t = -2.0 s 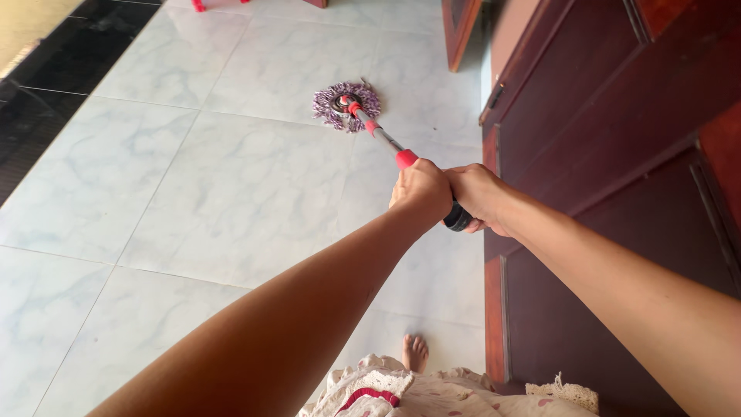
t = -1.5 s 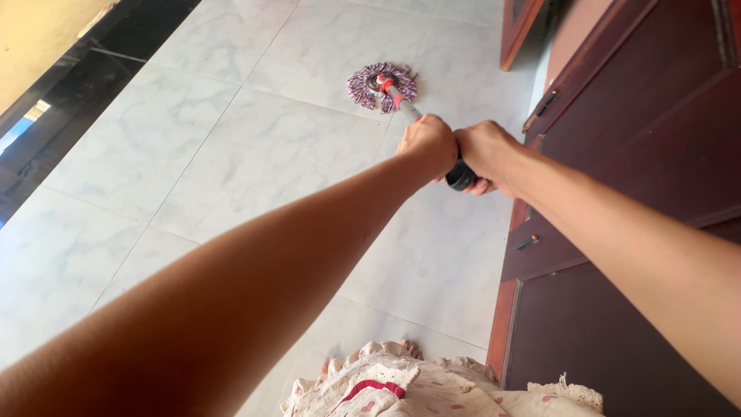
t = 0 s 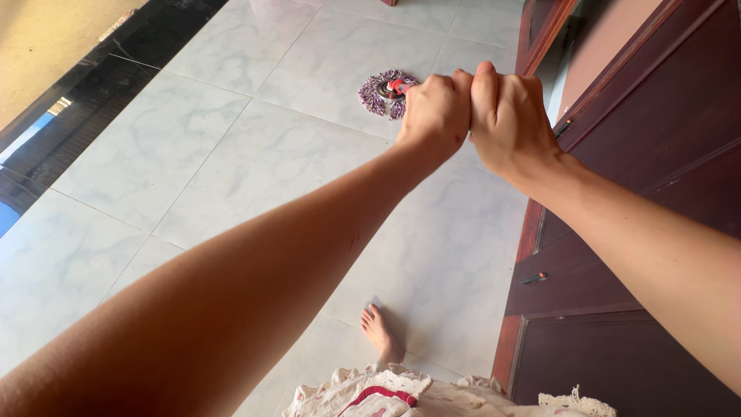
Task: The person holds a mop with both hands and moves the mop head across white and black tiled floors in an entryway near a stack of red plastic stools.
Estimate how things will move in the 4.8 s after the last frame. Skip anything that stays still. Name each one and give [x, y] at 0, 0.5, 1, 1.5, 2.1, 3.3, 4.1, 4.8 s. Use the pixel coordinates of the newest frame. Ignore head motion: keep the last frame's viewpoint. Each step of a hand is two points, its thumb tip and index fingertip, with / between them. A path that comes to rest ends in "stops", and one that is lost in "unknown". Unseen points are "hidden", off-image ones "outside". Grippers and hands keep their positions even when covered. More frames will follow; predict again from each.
string mop with red and silver handle: [397, 88] [389, 93] [387, 94] [390, 93] [394, 95] [387, 58] [393, 13] outside
left hand: [464, 70]/[463, 112] [455, 61]/[448, 106] [454, 82]/[450, 95] [452, 90]/[444, 125] [435, 102]/[433, 113] [451, 53]/[454, 93] [475, 29]/[469, 39] outside
right hand: [477, 71]/[485, 120] [466, 54]/[482, 110] [463, 50]/[477, 113] [459, 80]/[458, 129] [442, 89]/[455, 135] [456, 39]/[465, 101] outside/[492, 34] outside

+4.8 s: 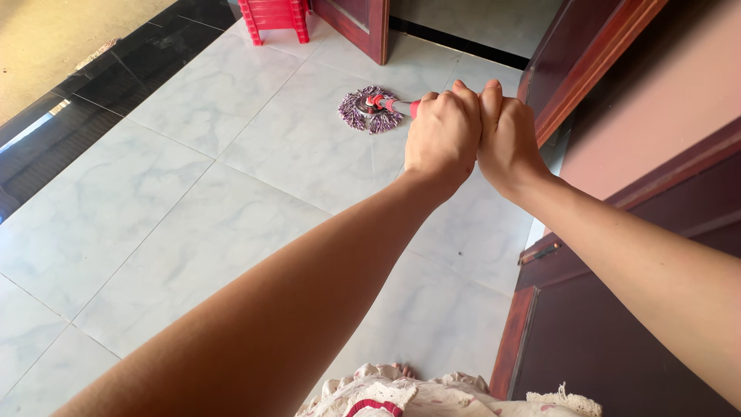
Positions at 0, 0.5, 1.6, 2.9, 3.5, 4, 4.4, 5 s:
string mop with red and silver handle: [386, 104] [401, 53] [389, 32] [384, 37] [385, 61] [393, 93] [372, 124] [296, 182]
left hand: [463, 118]/[457, 122] [473, 57]/[464, 74] [435, 46]/[441, 65] [409, 66]/[414, 92] [407, 91]/[413, 114] [411, 122]/[423, 152] [386, 157]/[398, 184] [305, 230]/[320, 243]
right hand: [487, 84]/[490, 140] [487, 38]/[484, 92] [447, 25]/[444, 72] [417, 79]/[417, 81] [408, 114]/[413, 101] [415, 152]/[414, 140] [405, 183]/[394, 171] [332, 244]/[335, 244]

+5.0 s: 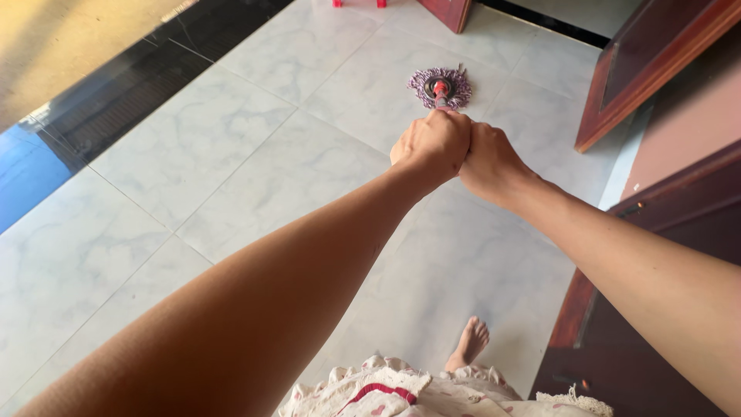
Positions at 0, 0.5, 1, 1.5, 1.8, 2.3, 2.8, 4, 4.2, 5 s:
string mop with red and silver handle: [441, 95] [410, 152] [363, 257] [287, 348] outside outside [261, 407] [445, 184] [453, 144] [445, 66]
left hand: [448, 133]/[451, 150] [420, 185]/[434, 214] [363, 295]/[387, 311] [279, 403]/[313, 404] outside outside outside [546, 252]/[538, 271] [544, 206]/[542, 234] [514, 106]/[507, 127]
right hand: [460, 153]/[457, 157] [428, 195]/[425, 209] [375, 293]/[360, 302] [304, 377]/[296, 395] outside outside outside [542, 263]/[525, 253] [543, 224]/[527, 212] [516, 116]/[506, 131]

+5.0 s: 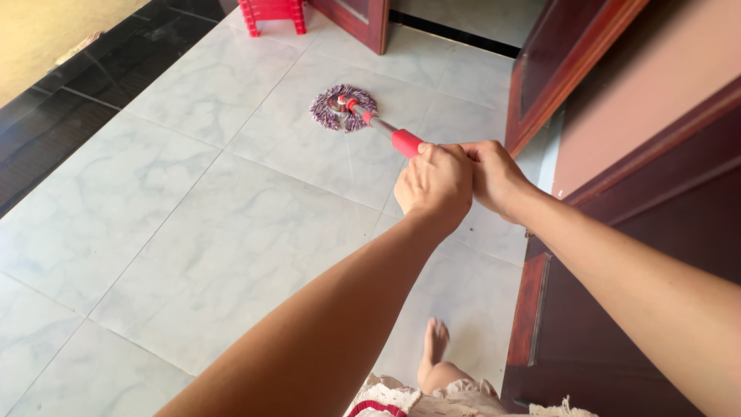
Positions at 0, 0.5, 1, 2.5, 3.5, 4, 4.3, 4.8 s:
string mop with red and silver handle: [364, 114] [385, 76] [389, 44] outside outside outside outside [336, 29]
left hand: [445, 151]/[443, 171] [447, 101]/[456, 128] [429, 68]/[439, 93] outside/[371, 12] outside/[363, 16] [340, 4]/[355, 28] [335, 19]/[349, 41] [347, 51]/[361, 77]
right hand: [450, 159]/[442, 176] [456, 114]/[455, 126] [441, 76]/[440, 80] outside/[371, 4] outside/[353, 1] [353, 17]/[345, 19] [345, 34]/[345, 39] [349, 60]/[354, 76]

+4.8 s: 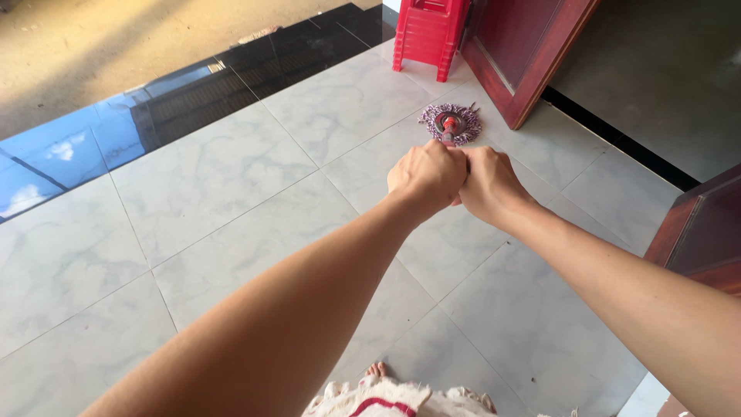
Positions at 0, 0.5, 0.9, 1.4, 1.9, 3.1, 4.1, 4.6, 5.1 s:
string mop with red and silver handle: [449, 127] [459, 184] [451, 243] [380, 355] [384, 382] [522, 200] [529, 104] [542, 78] [543, 50]
left hand: [450, 156]/[455, 188] [465, 226]/[474, 250] [441, 285]/[453, 321] [389, 408]/outside outside [639, 260]/[627, 282] [640, 139]/[614, 155] [644, 108]/[619, 123] [618, 68]/[599, 90]
right hand: [449, 164]/[449, 181] [471, 240]/[460, 240] [455, 307]/[445, 313] [405, 411]/outside outside [640, 246]/[602, 246] [637, 150]/[610, 143] [640, 119]/[616, 113] [610, 78]/[592, 74]

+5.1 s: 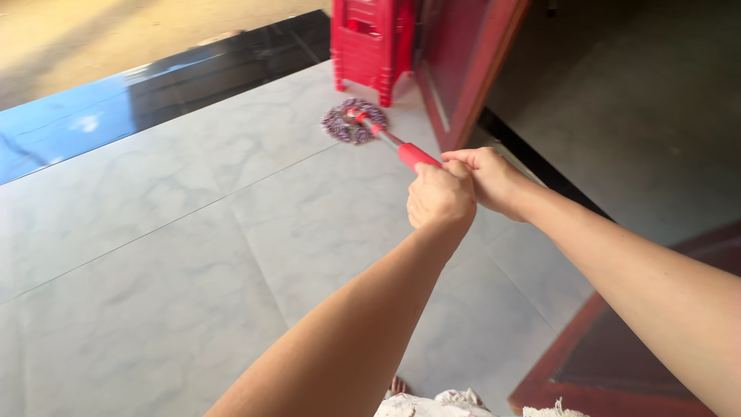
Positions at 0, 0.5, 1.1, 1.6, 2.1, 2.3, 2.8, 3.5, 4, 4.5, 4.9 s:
string mop with red and silver handle: [375, 129] [353, 131] [299, 180] [255, 226] [266, 221] [249, 230] [109, 318] [83, 320] [78, 306] [124, 215] [152, 166]
left hand: [450, 162]/[440, 182] [395, 175]/[398, 199] [325, 226]/[339, 242] [257, 272]/[272, 275] [273, 292]/[276, 281] [259, 308]/[261, 295] [78, 404]/[115, 391] outside/[125, 416] [144, 392]/[168, 408] [173, 266]/[210, 294] [195, 194]/[232, 221]
right hand: [449, 170]/[445, 157] [388, 167]/[391, 196] [320, 210]/[312, 231] [255, 247]/[253, 258] [263, 248]/[265, 255] [244, 264]/[246, 269] [94, 357]/[94, 376] [147, 340]/[161, 371] [169, 346]/[202, 392] [197, 257]/[219, 289] [188, 202]/[204, 234]

